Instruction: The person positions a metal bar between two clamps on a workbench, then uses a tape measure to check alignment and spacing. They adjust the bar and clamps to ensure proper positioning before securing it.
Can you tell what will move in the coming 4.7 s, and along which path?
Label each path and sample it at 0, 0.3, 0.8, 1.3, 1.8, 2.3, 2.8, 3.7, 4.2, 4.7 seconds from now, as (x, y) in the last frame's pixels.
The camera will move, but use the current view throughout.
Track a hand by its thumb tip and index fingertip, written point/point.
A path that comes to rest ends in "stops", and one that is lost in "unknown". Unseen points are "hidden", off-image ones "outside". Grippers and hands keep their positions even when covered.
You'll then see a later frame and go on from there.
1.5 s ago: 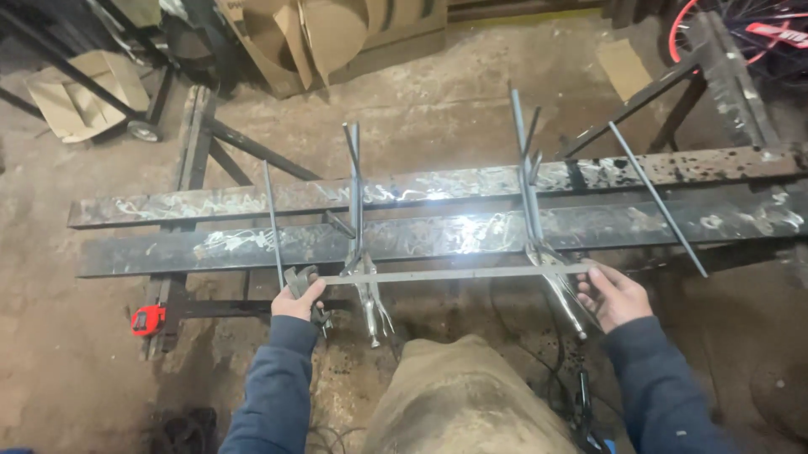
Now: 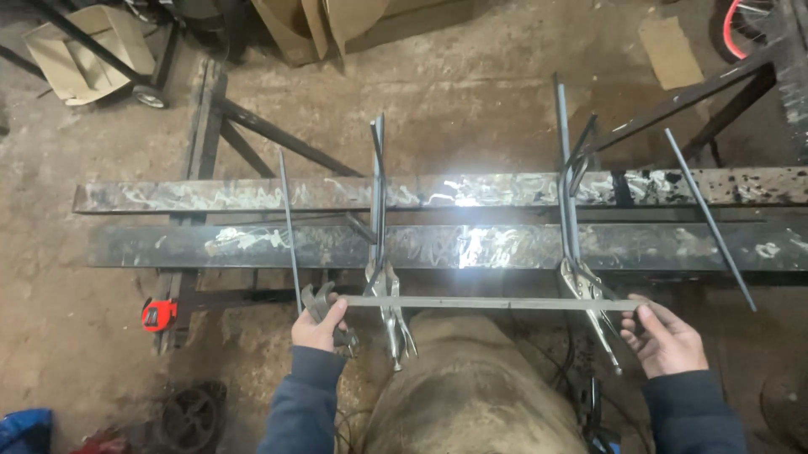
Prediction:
flat metal bar: (486, 303) (492, 298) (493, 306) (495, 304) (496, 304) (495, 304) (496, 306) (478, 287) stops
bunch of C-clamps: (324, 308) (324, 307) (326, 310) (330, 308) (329, 306) (330, 307) (328, 307) (332, 295) (335, 289) (337, 290)
left hand: (342, 300)/(337, 294) (342, 304)/(336, 298) (346, 309)/(340, 302) (349, 306)/(342, 300) (349, 305)/(342, 298) (349, 304)/(343, 298) (348, 305)/(341, 298) (352, 290)/(345, 285) stops

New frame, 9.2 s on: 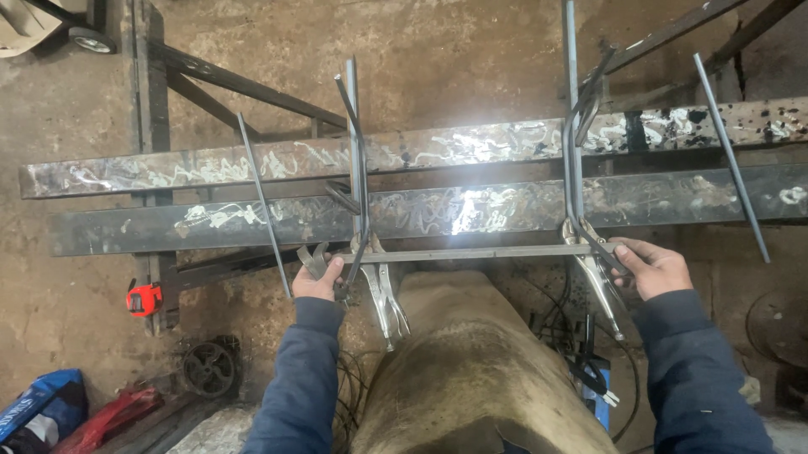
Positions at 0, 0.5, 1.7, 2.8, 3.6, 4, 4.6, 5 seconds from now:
flat metal bar: (477, 253) (476, 256) (480, 260) (488, 261) (488, 261) (490, 260) (487, 261) (508, 277)
bunch of C-clamps: (317, 262) (313, 264) (308, 270) (304, 272) (304, 271) (305, 270) (304, 272) (294, 328)
left hand: (338, 260)/(331, 256) (335, 263)/(328, 259) (330, 267)/(321, 264) (325, 269)/(317, 265) (327, 267)/(318, 263) (328, 267)/(319, 262) (326, 269)/(318, 264) (312, 331)/(309, 318)
right hand: (618, 249)/(611, 242) (622, 254)/(613, 246) (639, 259)/(629, 249) (651, 260)/(641, 249) (652, 259)/(643, 247) (655, 260)/(645, 248) (653, 261)/(643, 249) (687, 235)/(674, 230)

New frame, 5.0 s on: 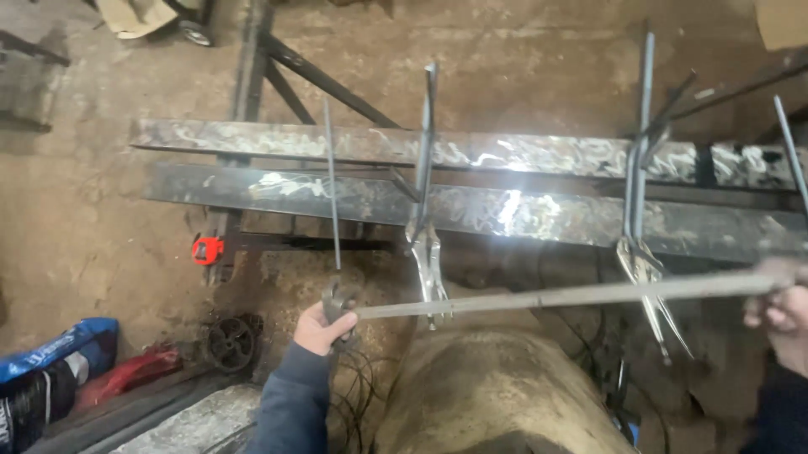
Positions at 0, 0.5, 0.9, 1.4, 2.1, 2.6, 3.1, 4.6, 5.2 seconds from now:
flat metal bar: (555, 298) (342, 186) (353, 177) (364, 171) (375, 160) stops
bunch of C-clamps: (337, 310) (327, 336) (340, 309) (340, 318) (304, 225) (286, 179) (290, 188) stops
round steel rod: (333, 183) (333, 183) (333, 183) (333, 183) (333, 183) (333, 183) (342, 169) (542, 215) (555, 222)
left hand: (353, 317)/(352, 304) (332, 307)/(329, 306) (345, 281)/(345, 284) (345, 293)/(342, 294) (337, 233)/(329, 220) (321, 188)/(320, 185) (358, 211)/(343, 210) (437, 215)/(448, 209) (416, 203)/(420, 192)
right hand: (760, 285)/(745, 279) (696, 252)/(681, 229) (705, 277)/(689, 263) (694, 271)/(684, 264) (621, 313)/(606, 296) (618, 349)/(611, 327) (596, 331)/(593, 310) (608, 218)/(593, 219) (561, 236)/(562, 225)

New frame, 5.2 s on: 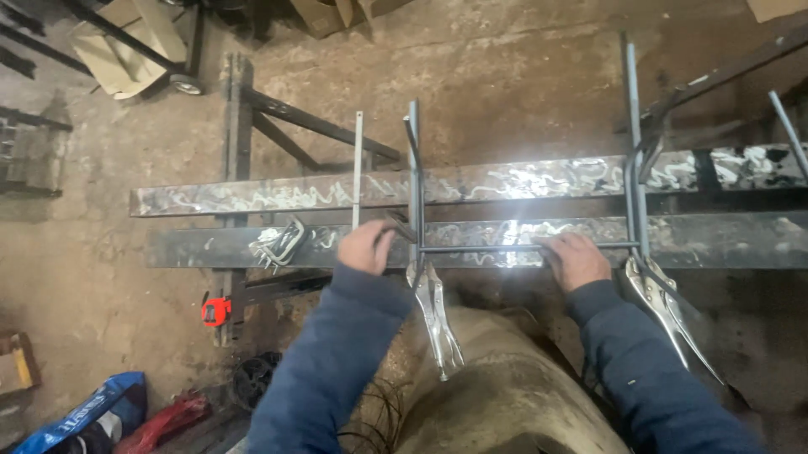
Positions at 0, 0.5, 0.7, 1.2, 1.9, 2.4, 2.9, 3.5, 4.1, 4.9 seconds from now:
round steel rod: (528, 247) (508, 243) (515, 236) (515, 236) (515, 236) (515, 236) (515, 236) (515, 236) (553, 234) (538, 238)
round steel rod: (792, 136) (792, 136) (792, 136) (772, 172) (571, 223) (583, 203) (532, 201) (526, 203) (535, 210) (529, 206)
left hand: (398, 240)/(401, 229) (390, 272)/(386, 260) (352, 277)/(343, 267) (482, 330)/(476, 302) (412, 291)/(401, 268) (386, 311)/(376, 292) (385, 316)/(371, 298) (517, 292)/(509, 288) (480, 257)/(482, 242) (474, 255)/(477, 239)
right hand: (541, 255)/(541, 244) (534, 249)/(530, 231) (592, 235)/(604, 209) (776, 211)/(803, 218) (581, 224)/(590, 214) (594, 217)/(604, 203) (555, 207)/(563, 196) (558, 230)/(558, 206) (563, 268)/(555, 247) (570, 210)/(564, 199)

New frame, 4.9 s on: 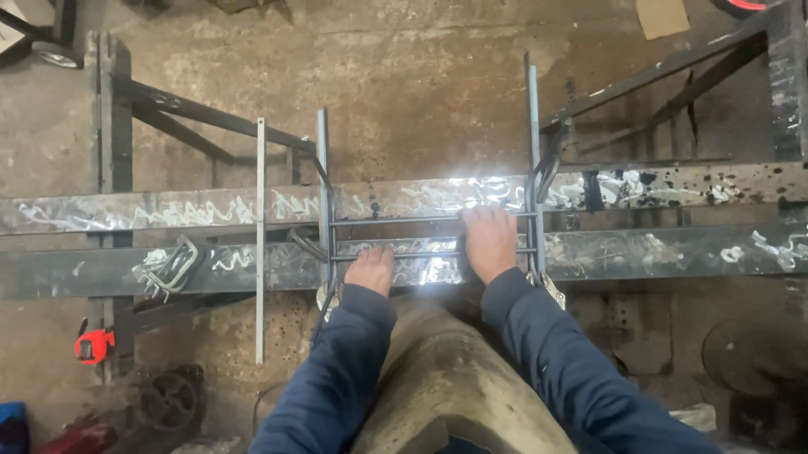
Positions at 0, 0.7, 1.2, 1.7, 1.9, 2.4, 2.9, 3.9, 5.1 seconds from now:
left hand: (384, 263)/(388, 246) (389, 266)/(390, 255) (388, 265)/(391, 251) (400, 262)/(395, 248) (397, 242)/(399, 223) (397, 231)/(401, 213) (402, 238)/(402, 224) (395, 237)/(399, 223) (406, 266)/(409, 259)
right hand: (470, 224)/(465, 213) (471, 228)/(466, 223) (477, 229)/(465, 217) (478, 227)/(465, 218) (479, 228)/(464, 216) (484, 228)/(470, 215) (466, 232)/(473, 227) (468, 234)/(467, 223) (451, 270)/(456, 257)

